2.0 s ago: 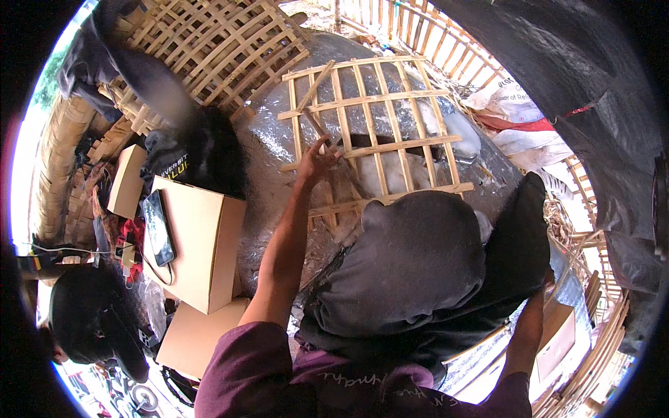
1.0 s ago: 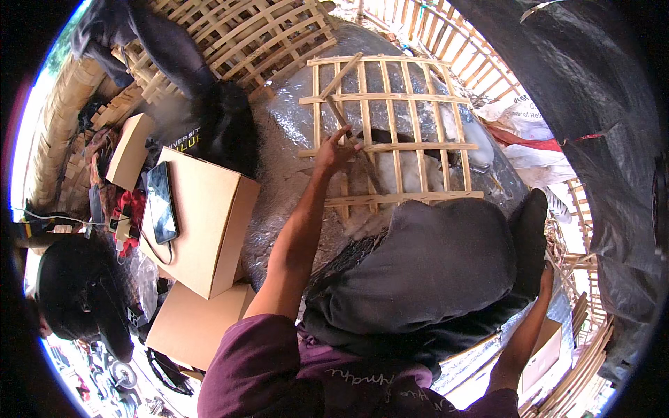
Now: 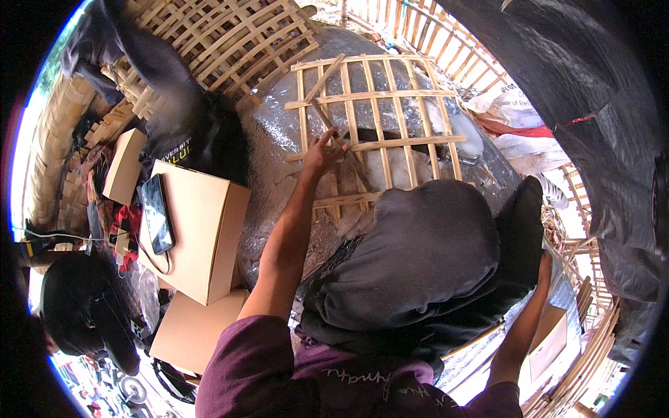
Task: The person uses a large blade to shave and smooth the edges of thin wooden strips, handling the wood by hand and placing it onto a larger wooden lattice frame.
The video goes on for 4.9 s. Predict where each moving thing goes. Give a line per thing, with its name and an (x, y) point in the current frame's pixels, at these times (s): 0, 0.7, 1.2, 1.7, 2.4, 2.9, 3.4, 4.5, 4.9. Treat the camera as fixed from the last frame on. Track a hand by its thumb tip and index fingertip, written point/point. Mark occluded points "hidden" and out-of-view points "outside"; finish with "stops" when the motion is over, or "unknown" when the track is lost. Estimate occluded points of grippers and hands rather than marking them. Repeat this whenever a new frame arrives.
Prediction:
left hand: (346, 148)/(336, 127) (346, 146)/(322, 122) (345, 144)/(326, 129) (344, 146)/(321, 131) (340, 148)/(321, 125) (349, 146)/(332, 123) (342, 144)/(315, 121) (357, 144)/(344, 121) (342, 143)/(347, 132)

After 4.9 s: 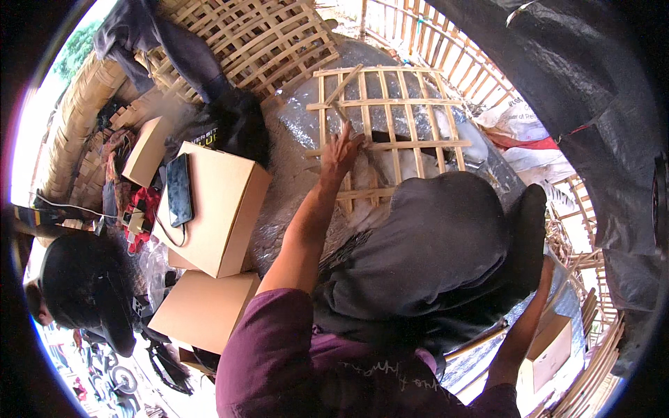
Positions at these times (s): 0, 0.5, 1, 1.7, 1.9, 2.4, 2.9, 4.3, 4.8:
thin brown bamboo strip: (358, 141) (344, 125) (470, 60) (440, 70) (416, 68) (394, 58) (369, 48) (445, 119) (466, 115)
open bamboo lattice frame: (389, 127) (389, 127) (389, 127) (389, 127) (392, 115) (393, 103) (346, 91) (352, 97) (352, 97)
machete with shiny metal handle: (402, 140) (402, 140) (402, 140) (402, 140) (402, 140) (402, 140) (402, 140) (425, 165) (484, 200)
short flat pale bamboo piece: hidden (537, 253) (550, 239) stops
left hand: (357, 145)/(362, 136) (363, 145)/(361, 139) (466, 58)/(461, 52) (415, 64)/(419, 56) (388, 69)/(393, 60) (367, 62)/(365, 51) (340, 63)/(336, 53) (434, 130)/(430, 129) (455, 119)/(454, 116)
right hand: (544, 254)/(542, 255) (534, 259)/(532, 260) (533, 243)/(537, 242) (448, 189)/(455, 175) (441, 194)/(445, 187) (439, 202)/(450, 190) (433, 170)/(445, 155) (479, 181)/(476, 175) (519, 246)/(522, 243)

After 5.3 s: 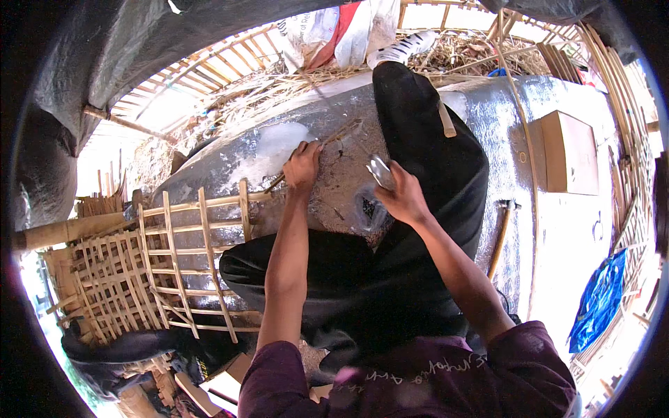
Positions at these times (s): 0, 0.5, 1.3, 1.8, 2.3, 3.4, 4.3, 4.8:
machete with shiny metal handle: (361, 149) (339, 140) (338, 139) (338, 134) (336, 135) stops

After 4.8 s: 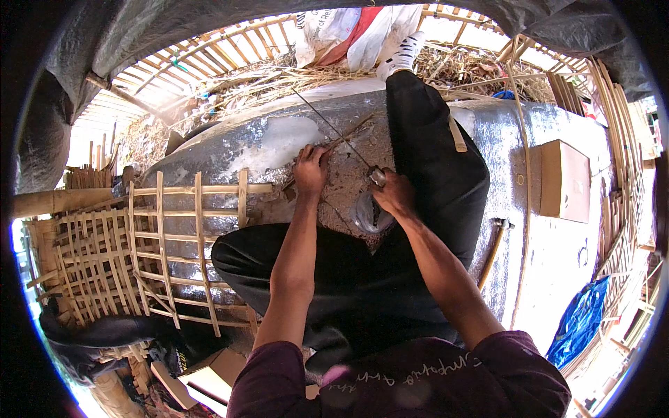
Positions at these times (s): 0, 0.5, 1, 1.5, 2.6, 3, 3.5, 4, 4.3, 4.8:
machete with shiny metal handle: (342, 138) (342, 139) (341, 139) (335, 100) (343, 140) stops
left hand: (328, 152)/(324, 152) (329, 152)/(325, 151) (328, 152)/(325, 151) (328, 152)/(324, 153) (324, 155)/(322, 148) (329, 151)/(324, 149) (330, 153)/(326, 150) (297, 142)/(285, 136) (239, 159)/(245, 152) (181, 250)/(189, 184)
right hand: (372, 185)/(381, 175) (374, 187)/(383, 176) (375, 185)/(382, 173) (370, 156)/(377, 150) (381, 187)/(384, 177) (380, 189)/(383, 185) (382, 190)/(389, 178) stops

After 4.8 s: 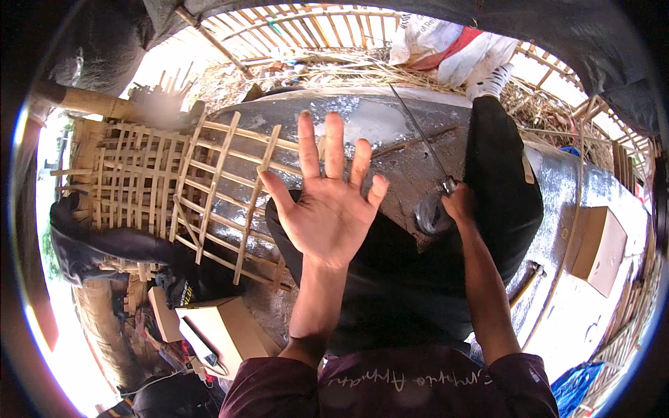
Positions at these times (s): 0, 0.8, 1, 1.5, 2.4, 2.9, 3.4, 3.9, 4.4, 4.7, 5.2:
machete with shiny metal handle: (425, 143) (423, 140) (425, 140) (423, 139) (423, 142) (427, 142) (438, 103) (431, 112) (424, 136) stops
left hand: (268, 173)/(303, 116) (258, 192)/(289, 128) (270, 202)/(293, 160) (304, 231)/(273, 216) (397, 150)/(392, 147) stops
right hand: (444, 195)/(451, 190) (442, 193)/(451, 189) (442, 194)/(451, 189) (440, 194)/(448, 191) (439, 195)/(448, 192) (440, 198)/(444, 192) (449, 165)/(457, 163) (442, 171)/(450, 158) (442, 189)/(450, 182) (443, 183)/(449, 176) (441, 185)/(448, 174)

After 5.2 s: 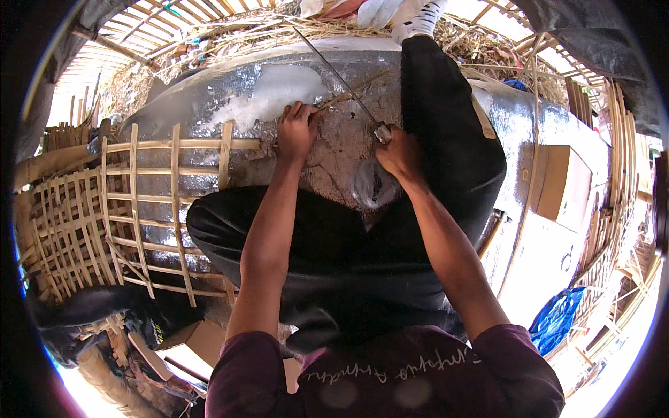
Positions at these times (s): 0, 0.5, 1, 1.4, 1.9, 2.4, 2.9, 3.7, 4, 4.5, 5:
machete with shiny metal handle: (347, 89) (347, 68) (351, 76) (348, 88) (350, 93) (366, 71) (371, 72) (350, 90) (391, 50) (373, 72) (354, 93)
right hand: (378, 143)/(383, 129) (379, 130)/(386, 124) (379, 137)/(384, 129) (375, 142)/(382, 131) (375, 144)/(382, 134) (382, 128)/(386, 122) (377, 123)/(383, 112) (379, 139)/(387, 131) (384, 91)/(391, 90) (383, 138)/(387, 136) (381, 158)/(387, 146)

